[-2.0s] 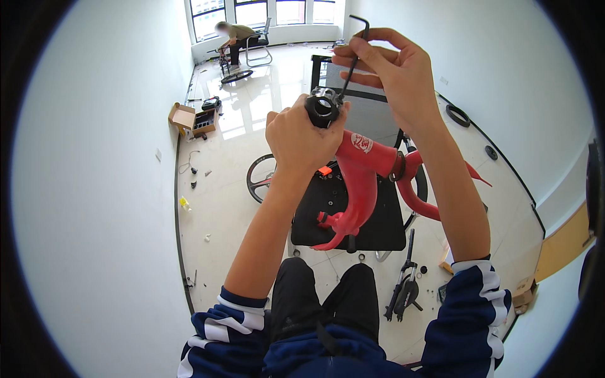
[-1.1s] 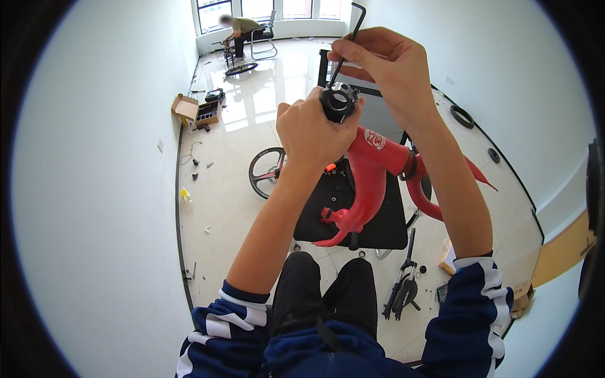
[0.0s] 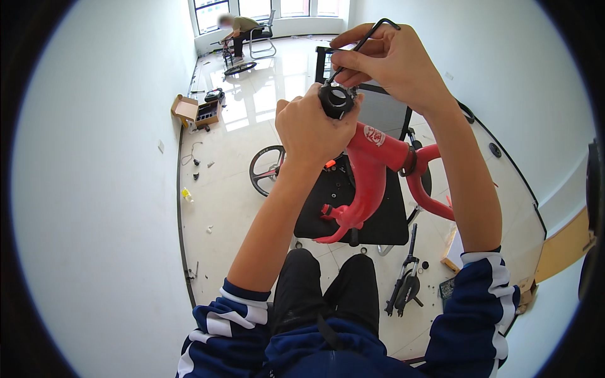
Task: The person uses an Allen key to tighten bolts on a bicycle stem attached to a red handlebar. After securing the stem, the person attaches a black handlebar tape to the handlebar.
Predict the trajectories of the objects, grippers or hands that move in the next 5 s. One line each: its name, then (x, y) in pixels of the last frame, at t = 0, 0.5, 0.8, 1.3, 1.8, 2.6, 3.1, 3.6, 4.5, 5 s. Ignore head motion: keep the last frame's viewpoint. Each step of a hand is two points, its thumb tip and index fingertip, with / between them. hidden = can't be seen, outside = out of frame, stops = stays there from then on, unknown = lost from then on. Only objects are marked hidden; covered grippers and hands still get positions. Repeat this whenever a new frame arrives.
right hand: (336, 59)/(336, 50) (344, 54)/(341, 49) (347, 48)/(335, 45) (344, 60)/(336, 49) (339, 51)/(350, 58) (353, 67)/(346, 62) (334, 68)/(349, 68) (346, 63)/(349, 65) (349, 65)/(346, 58) (356, 63)/(347, 59)

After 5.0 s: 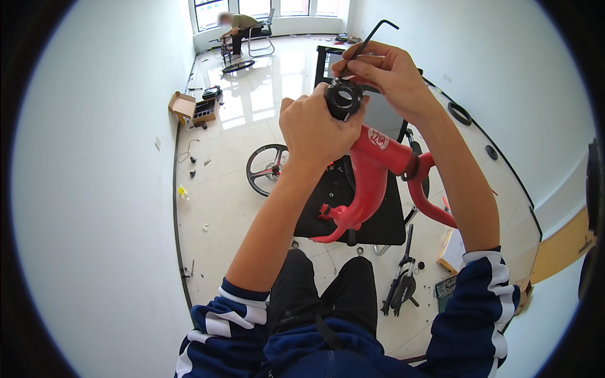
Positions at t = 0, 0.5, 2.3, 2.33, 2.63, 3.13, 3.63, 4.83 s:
black Allen key: (362, 47) (362, 47) (357, 43) (357, 43) (357, 43) (366, 48) (390, 68) (377, 55)
right hand: (350, 63)/(341, 59) (351, 57)/(350, 53) (349, 45)/(338, 42) (350, 44)/(338, 42) (342, 53)/(342, 51) (358, 58)/(344, 41) (380, 79)/(366, 62) (370, 72)/(362, 67)

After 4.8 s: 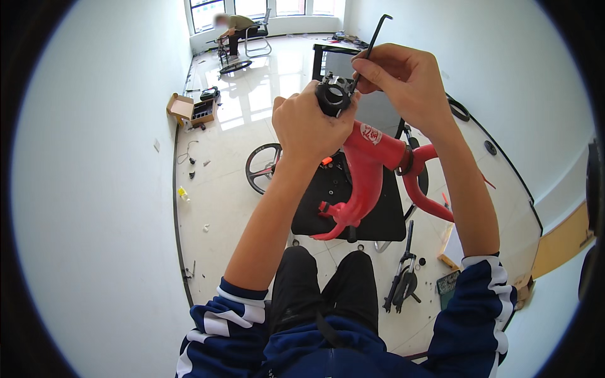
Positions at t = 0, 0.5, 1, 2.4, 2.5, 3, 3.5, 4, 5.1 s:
red bicycle frame with fork and black stem: (365, 157) (366, 156) (367, 157) (365, 157) (366, 157) (366, 158) (369, 159) (369, 158) (351, 153)
black Allen key: (370, 50) (377, 54) (385, 59) (380, 57) (379, 53) (379, 53) (390, 59) (395, 46) hidden
left hand: (356, 99)/(328, 109) (357, 99)/(332, 106) (357, 99)/(331, 106) (354, 98)/(328, 106) (354, 100)/(328, 108) (357, 100)/(330, 107) (360, 100)/(333, 108) (361, 99)/(334, 107) (338, 92)/(313, 98)
right hand: (363, 67)/(355, 63) (369, 68)/(357, 56) (368, 72)/(357, 56) (369, 68)/(359, 58) (368, 65)/(359, 56) (372, 57)/(360, 47) (366, 70)/(364, 65) (379, 53)/(368, 36) (355, 244)/(355, 237)

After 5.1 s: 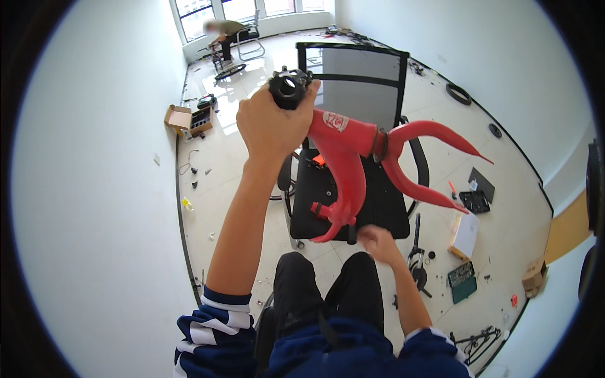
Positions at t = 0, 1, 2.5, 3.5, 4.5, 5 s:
red bicycle frame with fork and black stem: (340, 148) (359, 154) (358, 149) (359, 151) (356, 149) (353, 149)
left hand: (319, 84)/(296, 94) (344, 93)/(318, 103) (344, 89)/(315, 96) (344, 90)/(318, 99) (339, 88)/(315, 99) (336, 89)/(312, 99)
right hand: (359, 243)/(359, 235) (337, 71)/(344, 71) (341, 69)/(341, 70) (336, 70)/(339, 67) (332, 68)/(343, 73) (329, 66)/(338, 69)

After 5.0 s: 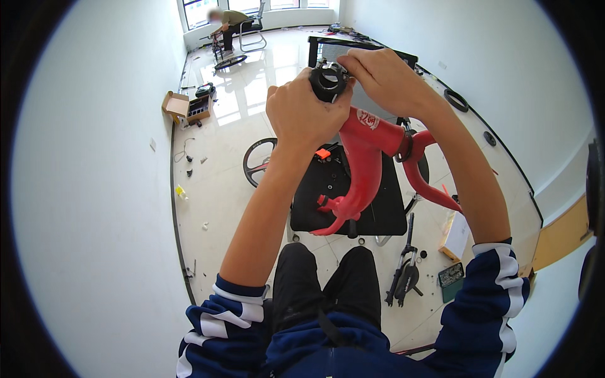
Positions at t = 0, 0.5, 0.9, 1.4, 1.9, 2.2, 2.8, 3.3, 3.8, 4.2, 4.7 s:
right hand: (346, 63)/(353, 67) (357, 55)/(352, 56) (376, 55)/(382, 77) (346, 72)/(357, 74) (355, 65)/(370, 77) (352, 70)/(365, 74) (354, 68)/(370, 73) (354, 74)/(371, 78) (358, 76)/(365, 80) (364, 67)/(372, 81) (360, 68)/(369, 71)

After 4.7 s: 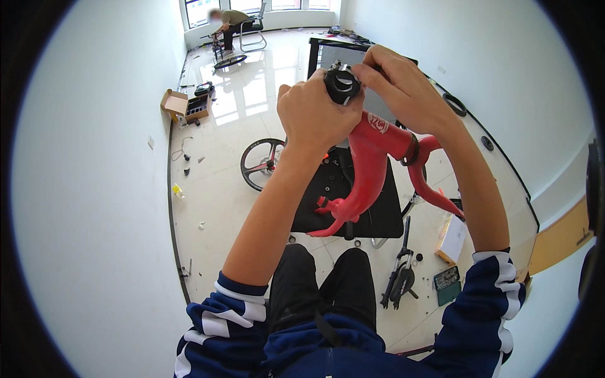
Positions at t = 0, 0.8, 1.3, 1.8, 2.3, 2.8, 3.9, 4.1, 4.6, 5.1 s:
red bicycle frame with fork and black stem: (371, 147) (374, 148) (373, 149) (360, 137) (358, 137) (363, 139) (358, 138) (357, 137) (353, 135) (361, 139)
black Allen key: hidden hidden hidden (371, 209) (371, 209) (375, 201) (371, 37) (359, 24) (352, 28) (370, 18)
left hand: (355, 91)/(333, 97) (359, 92)/(338, 97) (363, 91)/(338, 97) (341, 71)/(317, 78) (341, 74)/(303, 75) (352, 80)/(325, 84) (342, 82)/(320, 91) (341, 80)/(319, 90) (335, 81)/(314, 88) (341, 82)/(324, 89)
right hand: (363, 71)/(371, 75) (368, 66)/(373, 69) (366, 60)/(374, 75) (347, 276)/(357, 277) (363, 213)/(372, 211) (369, 202)/(371, 203) (363, 51)/(359, 51) (350, 48)/(348, 48) (350, 51)/(336, 36) (351, 45)/(348, 41)

